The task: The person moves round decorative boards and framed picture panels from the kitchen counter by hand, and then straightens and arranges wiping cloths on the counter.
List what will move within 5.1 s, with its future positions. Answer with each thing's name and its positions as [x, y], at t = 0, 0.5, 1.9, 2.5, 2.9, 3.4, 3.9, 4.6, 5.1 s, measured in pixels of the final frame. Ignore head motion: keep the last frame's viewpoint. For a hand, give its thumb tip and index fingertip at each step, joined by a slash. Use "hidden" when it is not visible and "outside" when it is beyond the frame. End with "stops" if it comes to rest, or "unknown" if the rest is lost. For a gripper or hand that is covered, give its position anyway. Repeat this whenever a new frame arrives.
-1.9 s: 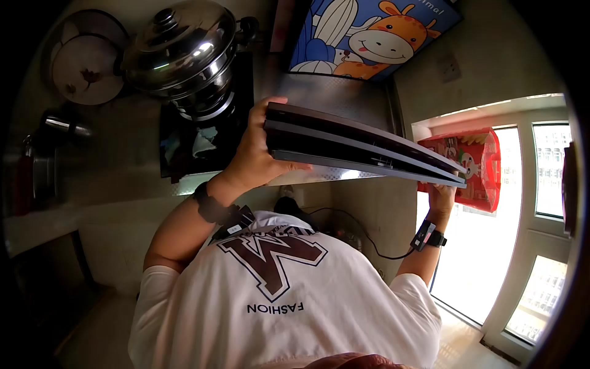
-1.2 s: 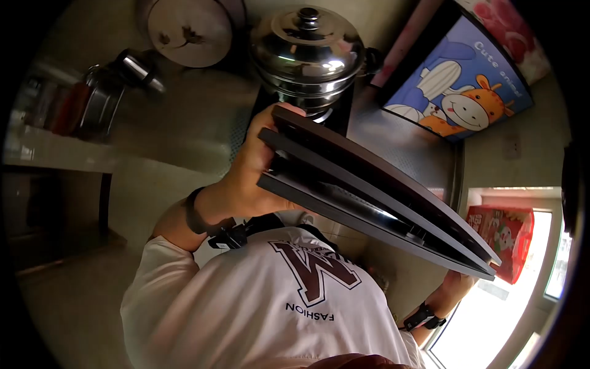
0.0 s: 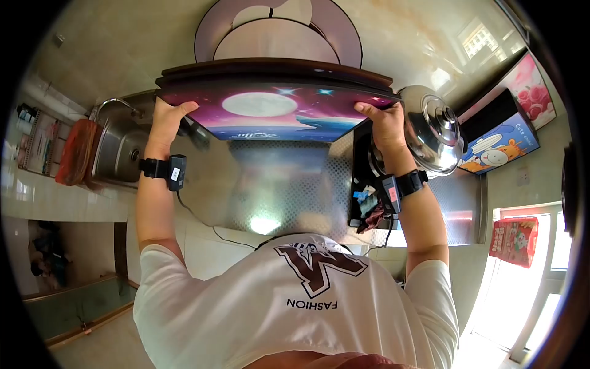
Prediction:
stack of framed panels with purple moon picture: [277, 111] [278, 90] [289, 79] stops
dark brown cloth: [372, 218] [372, 218] [372, 218] [372, 218] [372, 218] [372, 218] [408, 203] [484, 200] [516, 205]
light teal cloth: [368, 203] [368, 203] [368, 203] [368, 203] [368, 203] [368, 203] [384, 204] [423, 207] [428, 209]
left hand: [197, 104]/[189, 81] [211, 68]/[202, 53] [230, 81]/[195, 75] [299, 224]/[297, 193] [371, 243]/[378, 216] [385, 232]/[392, 216] [389, 217]/[394, 208] [427, 211]/[430, 203] [425, 211]/[429, 203]
right hand: [355, 106]/[367, 89] [339, 75]/[347, 65] [334, 200]/[348, 179] [363, 254]/[372, 236] [411, 281]/[415, 271] [434, 267]/[436, 259] [468, 216]/[467, 207] [528, 144]/[540, 137] [529, 153]/[539, 143]

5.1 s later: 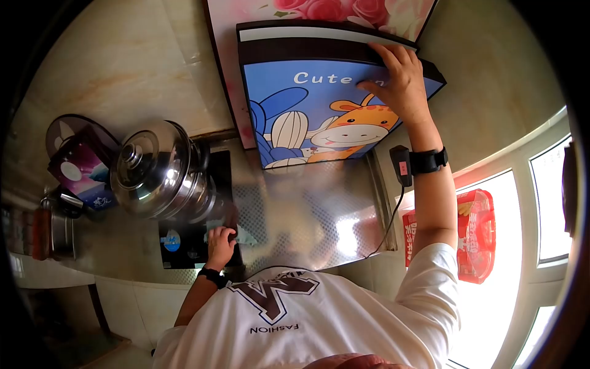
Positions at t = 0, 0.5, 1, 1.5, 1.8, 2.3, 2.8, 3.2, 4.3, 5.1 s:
stack of framed panels with blue cartoon giraffe picture: [327, 109] [332, 104] [342, 123] [333, 135] [336, 137] [325, 173] [324, 193] [317, 195] [193, 238] [81, 212]
left hand: [233, 242]/[232, 233] [234, 244]/[231, 233] [242, 215]/[217, 170] [300, 139]/[241, 69] [305, 149]/[239, 77] [272, 211]/[207, 113] [224, 229]/[208, 167] [234, 222]/[234, 194] [89, 307]/[86, 269] [27, 254]/[29, 239]
right hand: [367, 81]/[373, 43] [363, 86]/[354, 30] [377, 122]/[375, 65] [412, 127]/[474, 102] [481, 128]/[459, 103] [482, 155]/[462, 142] [450, 207]/[430, 175] [431, 210]/[415, 183] [297, 325]/[317, 258] [64, 206]/[79, 176]

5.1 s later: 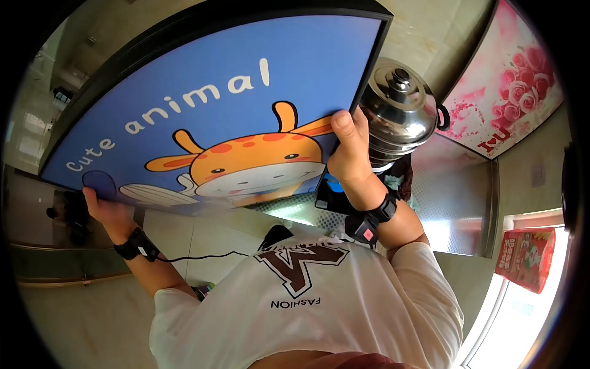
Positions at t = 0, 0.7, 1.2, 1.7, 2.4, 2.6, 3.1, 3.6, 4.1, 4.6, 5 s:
stack of framed panels with blue cartoon giraffe picture: [230, 134] [193, 101] [192, 104] [191, 104] [207, 111] stops
large framed pink rose picture: [505, 92] [505, 92] [505, 92] [505, 92] [505, 92] [505, 92] [505, 92] [505, 92] [505, 92] [505, 92] [524, 98]
left hand: [82, 188]/[92, 163] [128, 108]/[139, 93] [136, 103]/[148, 93] [138, 102]/[151, 92] [157, 145]/[147, 137] [201, 190]/[189, 168] [288, 256]/[302, 235] [346, 259]/[360, 235] [347, 259]/[361, 233] [365, 249]/[361, 231] [364, 266]/[354, 252]
right hand: [335, 113]/[324, 78] [236, 84]/[262, 66] [248, 79]/[262, 73] [237, 77]/[259, 65] [260, 163]/[275, 148] [286, 222]/[294, 212] [348, 297]/[354, 291] [395, 320]/[399, 314] [447, 274]/[450, 265] [542, 137]/[556, 124] unknown

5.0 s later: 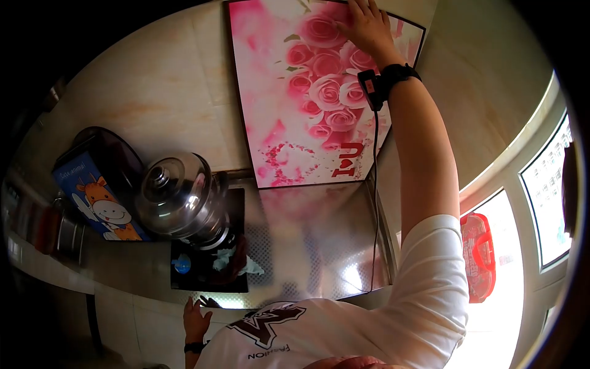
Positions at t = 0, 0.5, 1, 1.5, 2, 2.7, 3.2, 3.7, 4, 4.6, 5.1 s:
large framed pink rose picture: [318, 97] [324, 99] [312, 143] [266, 146] [260, 166] [287, 194] [321, 174] [298, 165] [313, 179] [298, 185] [280, 199]
left hand: [211, 314]/[199, 302] [218, 288]/[209, 269] [244, 132]/[231, 112] [229, 176]/[220, 155] [195, 196]/[186, 172] [132, 240]/[133, 200] [131, 206]/[124, 172] [135, 266]/[96, 257] [183, 300]/[134, 240] [131, 201]/[125, 154] [162, 179]/[157, 167]
right hand: [338, 23]/outside [364, 37]/[379, 3] [402, 77]/[455, 55] [430, 124]/[438, 112] [415, 146]/[407, 139] [453, 203]/[444, 189] [440, 209]/[429, 198] [402, 187]/[384, 175] [401, 187]/[380, 179] [404, 209]/[387, 197] [379, 202]/[380, 191]

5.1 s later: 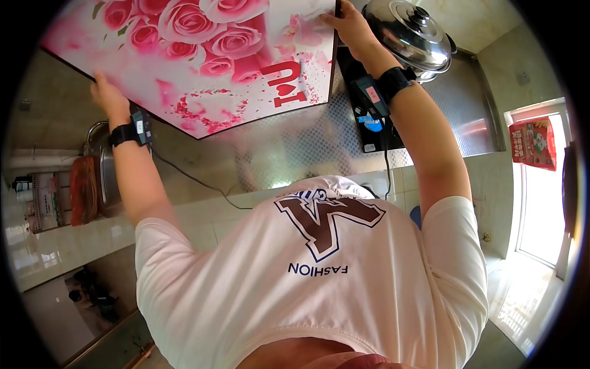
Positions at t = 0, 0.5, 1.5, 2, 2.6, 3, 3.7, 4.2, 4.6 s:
large framed pink rose picture: [207, 51] [211, 54] [235, 47] stops
dark brown cloth: [173, 91] [173, 91] [173, 91] [173, 91] [437, 111] [494, 117] [508, 119] [519, 119] [510, 118]
left hand: [95, 71]/[103, 71] [113, 66]/[114, 66] [250, 141]/[241, 128] [386, 158]/[387, 141] [435, 129]/[433, 116] [477, 105]/[477, 106] [485, 107]/[484, 108] [510, 112]/[508, 111] [459, 130]/[454, 123]
right hand: [320, 13]/[322, 4] [316, 13]/[326, 4] [392, 175]/[393, 162] [432, 208]/[433, 203] [470, 208]/[470, 204] [484, 174]/[482, 170] [504, 127]/[502, 123] [515, 123]/[514, 117] [499, 156]/[496, 153]

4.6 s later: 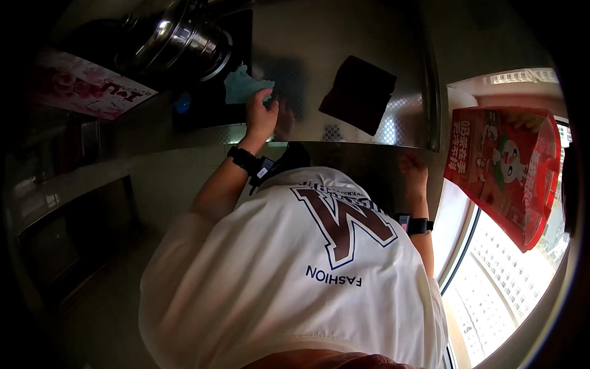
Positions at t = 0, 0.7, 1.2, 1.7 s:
light teal cloth: [245, 86] [330, 116] [331, 93] [340, 106]
left hand: [277, 103]/[271, 93] [308, 78]/[322, 82] [287, 84]/[289, 81] [319, 101]/[316, 94]
right hand: [403, 157]/[403, 151] [338, 102]/[333, 95] [374, 114]/[370, 104] [360, 127]/[364, 115]

